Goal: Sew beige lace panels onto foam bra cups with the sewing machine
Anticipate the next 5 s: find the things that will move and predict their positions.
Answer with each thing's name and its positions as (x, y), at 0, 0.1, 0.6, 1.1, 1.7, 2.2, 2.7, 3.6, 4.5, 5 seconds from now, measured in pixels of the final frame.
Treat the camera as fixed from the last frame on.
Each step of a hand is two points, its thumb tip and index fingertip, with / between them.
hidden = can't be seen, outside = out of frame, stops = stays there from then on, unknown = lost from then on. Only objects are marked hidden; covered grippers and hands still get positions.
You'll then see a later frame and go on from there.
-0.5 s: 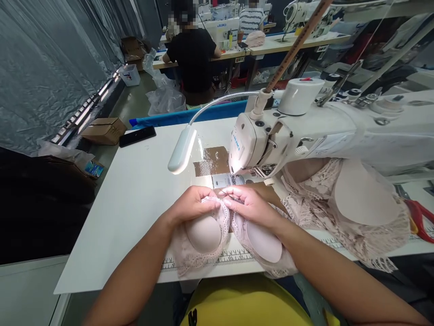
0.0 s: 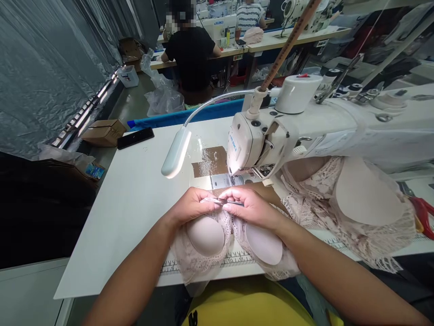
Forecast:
pale pink lace bra with two joined cups: (233, 235) (234, 236) (242, 240) (236, 239) (238, 237) (239, 238) (241, 240) (248, 229) (240, 222) (239, 221)
small black thread snips: (231, 202) (230, 201) (235, 199) (228, 202) (227, 202) (226, 202) (228, 203) (255, 195) (242, 202) (242, 205)
left hand: (220, 206)/(219, 207) (221, 206)/(219, 208) (204, 220)/(209, 209) (213, 209)/(213, 199) (219, 204)/(217, 206) (220, 207)/(220, 206) (223, 209)/(217, 213) (219, 189)/(220, 181) (223, 196)/(231, 181) (224, 195)/(232, 186)
right hand: (224, 206)/(218, 201) (224, 204)/(219, 201) (223, 204)/(228, 209) (219, 207)/(223, 211) (228, 197)/(219, 194) (223, 206)/(218, 202) (222, 206)/(219, 204) (250, 197)/(253, 204) (252, 202)/(238, 193) (252, 204)/(235, 191)

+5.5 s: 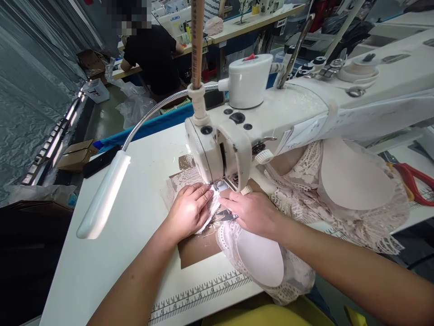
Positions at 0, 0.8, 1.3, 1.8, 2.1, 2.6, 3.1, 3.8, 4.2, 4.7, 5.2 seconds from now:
pale pink lace bra with two joined cups: (227, 234) (224, 232) (229, 242) (232, 252) (230, 263) (230, 262) (231, 266) (228, 265) (229, 263) (231, 262) (229, 266)
small black thread snips: (227, 216) (229, 210) (231, 209) (227, 206) (214, 223) (204, 219) (206, 224) (215, 221) (207, 223) (205, 221) (252, 225)
left hand: (207, 206)/(216, 194) (201, 202)/(210, 187) (187, 217)/(188, 213) (192, 224)/(185, 224) (197, 234)/(195, 217) (199, 232)/(205, 231) (202, 233)/(204, 236) (204, 237)/(206, 236) (202, 232)/(204, 234) (203, 231)/(200, 237) (192, 262)/(195, 240)
right hand: (238, 210)/(220, 202) (233, 206)/(218, 197) (237, 207)/(220, 201) (221, 216)/(211, 205) (200, 230)/(204, 232) (207, 223)/(197, 216) (204, 228)/(203, 227) (206, 229)/(200, 214) (206, 230)/(201, 222) (202, 225)/(203, 225) (251, 231)/(254, 229)

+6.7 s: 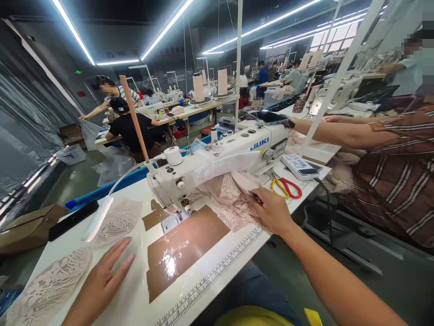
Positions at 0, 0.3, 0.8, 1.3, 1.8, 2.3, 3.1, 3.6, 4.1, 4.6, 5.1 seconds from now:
small black thread snips: (256, 198) (255, 223) (261, 220) (201, 259) (127, 307) (125, 305) (227, 231) stops
foam cup with beige lace panel: hidden (234, 200) (233, 207) outside (118, 287) (124, 283) (151, 262) (162, 289) (244, 224) (168, 304) outside
foam cup with beige lace panel: (245, 188) (252, 254) (236, 279) outside outside outside outside stops
left hand: (131, 257)/(132, 241) (197, 234)/(203, 227) (249, 254)/(242, 261) outside outside/(140, 300) outside/(144, 281) (144, 282)/(149, 275) (133, 325)/(133, 298) outside/(67, 322) (138, 312)/(150, 307) (173, 315)/(176, 273)
right hand: (249, 198)/(250, 198) (244, 224)/(249, 229) (256, 226)/(248, 227) (218, 241)/(206, 238) (131, 308)/(138, 313) (131, 304)/(141, 313) (200, 263)/(198, 255) (165, 290)/(166, 284) (225, 269)/(218, 256) (194, 284)/(192, 296) (176, 314)/(177, 313)

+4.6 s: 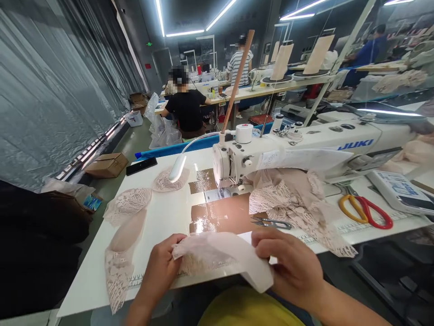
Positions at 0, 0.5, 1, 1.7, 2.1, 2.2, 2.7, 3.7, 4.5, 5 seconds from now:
foam cup with beige lace panel: (220, 254) (226, 285) (219, 249) (220, 232) (214, 234) (218, 237) (211, 256) (217, 253) (216, 243) (208, 206)
left hand: (192, 247)/(197, 249) (221, 263)/(221, 235) (199, 227)/(204, 237) (176, 232)/(205, 233) (214, 271)/(209, 275) (200, 282)/(197, 301) (209, 260)/(211, 243) (208, 239)/(206, 240) (201, 221)/(196, 230) (230, 209)/(226, 215)
right hand: (253, 249)/(255, 257) (229, 264)/(222, 263) (237, 268)/(232, 262) (228, 228)/(228, 236) (226, 221)/(229, 225) (225, 230)/(227, 230) (214, 244)/(220, 252) (218, 234)/(223, 241) (227, 222)/(227, 225) (237, 204)/(233, 210)

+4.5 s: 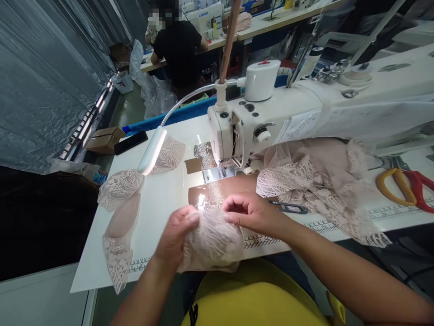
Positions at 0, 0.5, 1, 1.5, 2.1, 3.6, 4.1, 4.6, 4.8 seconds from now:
foam cup with beige lace panel: (212, 240) (204, 190) (208, 195) (206, 187) (205, 182) (170, 205) (173, 201) (128, 222) (130, 224)
foam cup with beige lace panel: (121, 235) (121, 235) (121, 235) (121, 235) (121, 235) (118, 251) (212, 259) (259, 225) (204, 283)
left hand: (194, 214)/(190, 223) (231, 192)/(227, 198) (225, 190)/(229, 184) (221, 182)/(227, 176) (218, 180)/(222, 172) (103, 250)/(109, 246) (172, 233)/(171, 213) (166, 261)/(159, 225) (192, 287)/(203, 261)
right hand: (226, 216)/(227, 217) (241, 187)/(235, 194) (238, 187)/(230, 188) (235, 184)/(228, 182) (241, 186)/(228, 183) (178, 223)/(175, 218) (208, 252)/(202, 234) (243, 281)/(240, 281) (221, 288)/(214, 296)

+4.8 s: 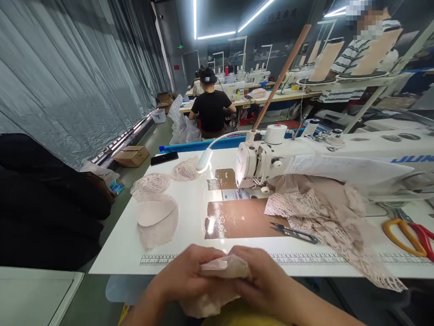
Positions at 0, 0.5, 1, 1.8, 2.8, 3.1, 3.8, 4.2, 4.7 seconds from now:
foam cup with beige lace panel: (220, 281) (238, 263) (234, 252) (227, 251) (228, 253) (227, 254) (231, 256) (236, 253) (242, 246)
left hand: (212, 277)/(223, 258) (215, 272)/(221, 220) (207, 241)/(213, 248) (193, 229)/(210, 224) (224, 260)/(229, 247) (208, 248)/(211, 253) (230, 245)/(230, 251) (226, 251)/(227, 254) (236, 242)/(240, 234)
right hand: (240, 278)/(235, 281) (234, 259)/(234, 263) (242, 238)/(244, 238) (243, 239)/(253, 250) (230, 250)/(228, 255) (232, 239)/(235, 248) (231, 237)/(236, 245) (234, 232)/(238, 240) (243, 234)/(244, 242)

